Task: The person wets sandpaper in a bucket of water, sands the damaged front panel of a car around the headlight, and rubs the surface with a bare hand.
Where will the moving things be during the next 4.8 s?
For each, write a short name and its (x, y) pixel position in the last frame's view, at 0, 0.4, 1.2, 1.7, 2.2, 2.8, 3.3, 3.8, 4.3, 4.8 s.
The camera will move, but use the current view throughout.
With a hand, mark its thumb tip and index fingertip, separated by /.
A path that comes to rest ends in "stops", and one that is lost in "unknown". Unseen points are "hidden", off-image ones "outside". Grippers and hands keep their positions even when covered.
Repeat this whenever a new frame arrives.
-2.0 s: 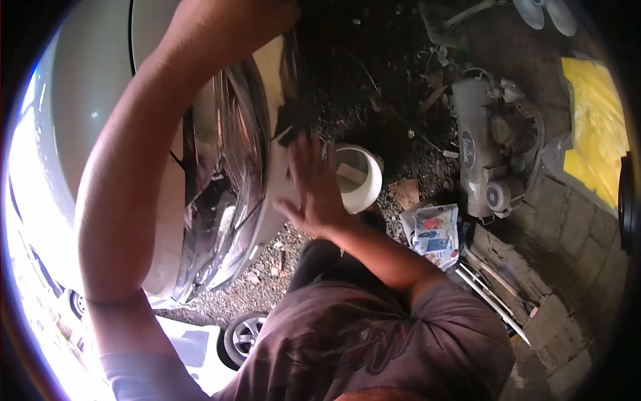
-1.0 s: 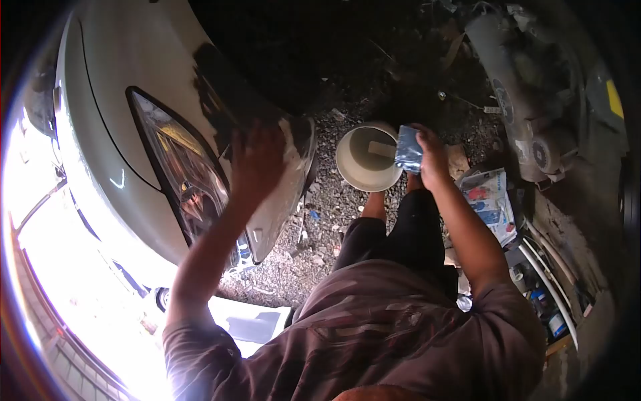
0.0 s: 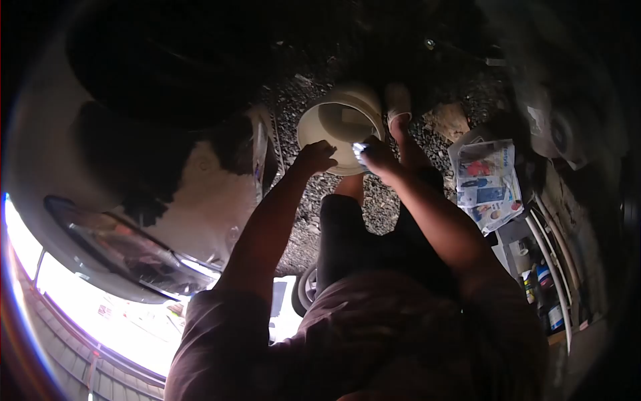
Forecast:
dark blue-gray sandpaper: (360, 151) (343, 142) (308, 123) hidden hidden hidden hidden hidden (226, 140) (220, 144)
dark red and blue rag: (329, 151) (305, 149) (215, 144) hidden hidden (82, 132) (86, 131) hidden hidden hidden
left hand: (331, 160)/(330, 151) (337, 120)/(333, 115) (202, 172)/(206, 134) (73, 154)/(77, 130) (66, 152)/(70, 130) (65, 153)/(75, 127) (69, 154)/(76, 128) (77, 157)/(75, 124) stops
right hand: (361, 151)/(360, 144) (338, 98)/(343, 92) (299, 113)/(298, 108) (197, 136)/(191, 132) (209, 144)/(200, 127) (124, 135)/(121, 119) (190, 152)/(185, 134) (204, 146)/(199, 135) (224, 129)/(223, 120) (216, 138)/(217, 124)

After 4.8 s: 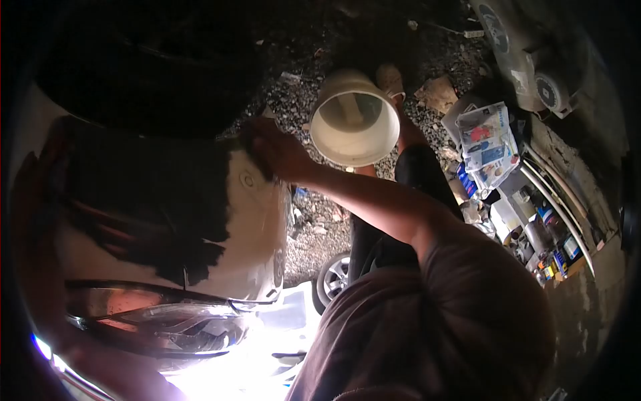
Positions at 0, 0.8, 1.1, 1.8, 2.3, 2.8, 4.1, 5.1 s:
dark blue-gray sandpaper: (255, 152) hidden hidden hidden (251, 174) hidden hidden (252, 230)
dark red and blue rag: hidden hidden hidden hidden hidden hidden (136, 255) (112, 234)
left hand: (53, 205)/(45, 159) (64, 200)/(57, 161) (63, 203)/(55, 168) (73, 199)/(65, 171) (72, 200)/(66, 176) (98, 213)/(92, 198) (151, 258)/(137, 243) (136, 245)/(114, 225)
right hand: (252, 145)/(244, 130) (229, 198)/(213, 168) (237, 185)/(224, 148) (236, 192)/(225, 140) (253, 207)/(245, 156) (225, 188)/(217, 132) (237, 260)/(219, 205) (245, 301)/(225, 240)

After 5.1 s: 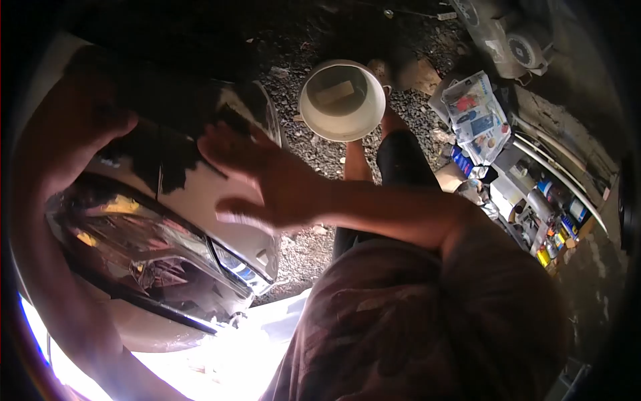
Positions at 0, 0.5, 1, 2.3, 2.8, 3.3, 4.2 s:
dark blue-gray sandpaper: (234, 122) (228, 127) (222, 131) hidden (225, 166) (216, 145) (192, 136)
dark red and blue rag: (104, 112) (110, 100) (122, 99) (124, 94) (118, 92) (118, 90) (116, 84)
left hand: (121, 124)/(108, 110) (118, 113)/(100, 97) (128, 124)/(113, 106) (126, 109)/(108, 99) (112, 102)/(100, 96) (110, 114)/(97, 104) (109, 104)/(97, 93)
right hand: (220, 215)/(207, 139) (189, 131)/(209, 92) (208, 215)/(200, 125) (177, 155)/(191, 84) (227, 237)/(202, 133) (219, 208)/(202, 115) (195, 197)/(172, 101)

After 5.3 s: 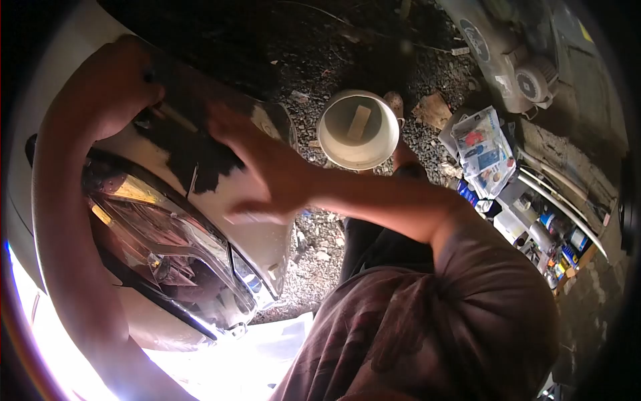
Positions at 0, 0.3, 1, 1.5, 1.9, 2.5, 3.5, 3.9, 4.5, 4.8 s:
dark blue-gray sandpaper: (234, 155) (237, 149) (242, 137) (239, 114) (243, 149) hidden (274, 141) (283, 164) (278, 140) (278, 144)
dark red and blue rag: (148, 75) (151, 79) (154, 80) (154, 77) (157, 81) (153, 76) (139, 76) (145, 78) (139, 76) (132, 77)
right hand: (228, 216)/(212, 121) (185, 146)/(194, 68) (225, 181)/(227, 98) (219, 138)/(240, 93) (223, 167)/(237, 108) (233, 127)/(257, 108) (259, 194)/(275, 131) (273, 206)/(287, 144) (285, 158)/(273, 123) (293, 155)/(274, 124)

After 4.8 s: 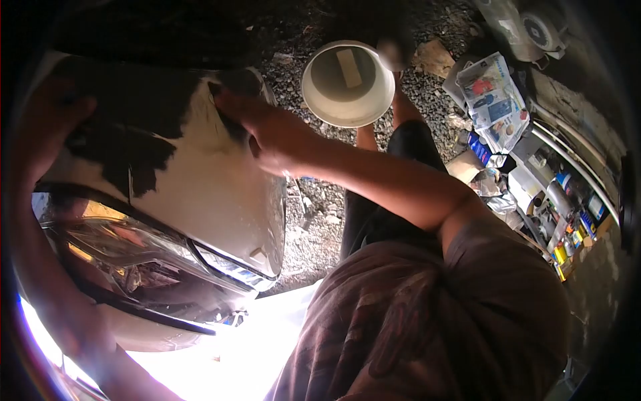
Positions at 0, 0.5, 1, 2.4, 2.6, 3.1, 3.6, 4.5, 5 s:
dark blue-gray sandpaper: (229, 116) (232, 118) (226, 118) (234, 98) (229, 96) (234, 102) (234, 101) (243, 95) hidden
dark red and blue rag: (69, 98) (74, 98) (72, 101) hidden hidden hidden hidden hidden (73, 214)
left hand: (82, 106)/(80, 91) (86, 109)/(84, 90) (88, 104)/(85, 93) (74, 112)/(61, 108) (79, 112)/(67, 111) (83, 108)/(72, 97) (86, 106)/(77, 101) (86, 114)/(81, 101) (82, 177)/(86, 168)
right hand: (251, 126)/(220, 95) (253, 121)/(217, 94) (248, 145)/(218, 102) (252, 123)/(218, 91) (243, 120)/(206, 83) (257, 127)/(223, 91) (248, 119)/(220, 70) (237, 118)/(239, 85) (237, 135)/(237, 92)

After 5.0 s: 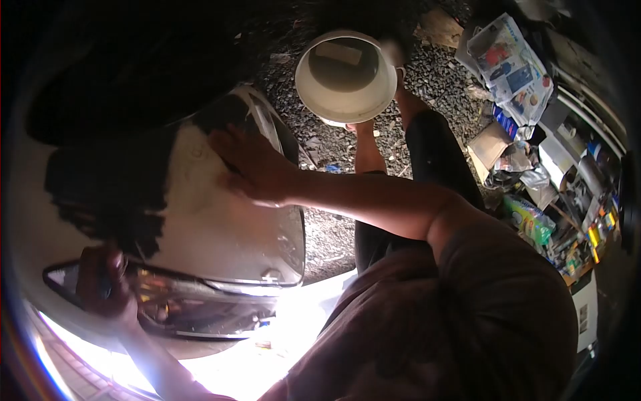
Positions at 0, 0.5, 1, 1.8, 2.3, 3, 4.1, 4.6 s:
dark red and blue rag: (104, 285) (131, 300) (143, 298) (139, 293) (140, 290) hidden hidden hidden
left hand: (103, 258)/(104, 248) (139, 271)/(134, 277) (163, 271)/(152, 281) (155, 264)/(145, 278) (158, 264)/(145, 273) (155, 249)/(141, 261) (155, 212)/(141, 214) (152, 215)/(137, 211)
right hand: (223, 177)/(214, 135) (222, 130)/(221, 110) (230, 170)/(223, 137) (225, 134)/(216, 104) (225, 168)/(217, 140) (233, 119)/(236, 98) (236, 119)/(241, 95) (227, 112)/(237, 94)

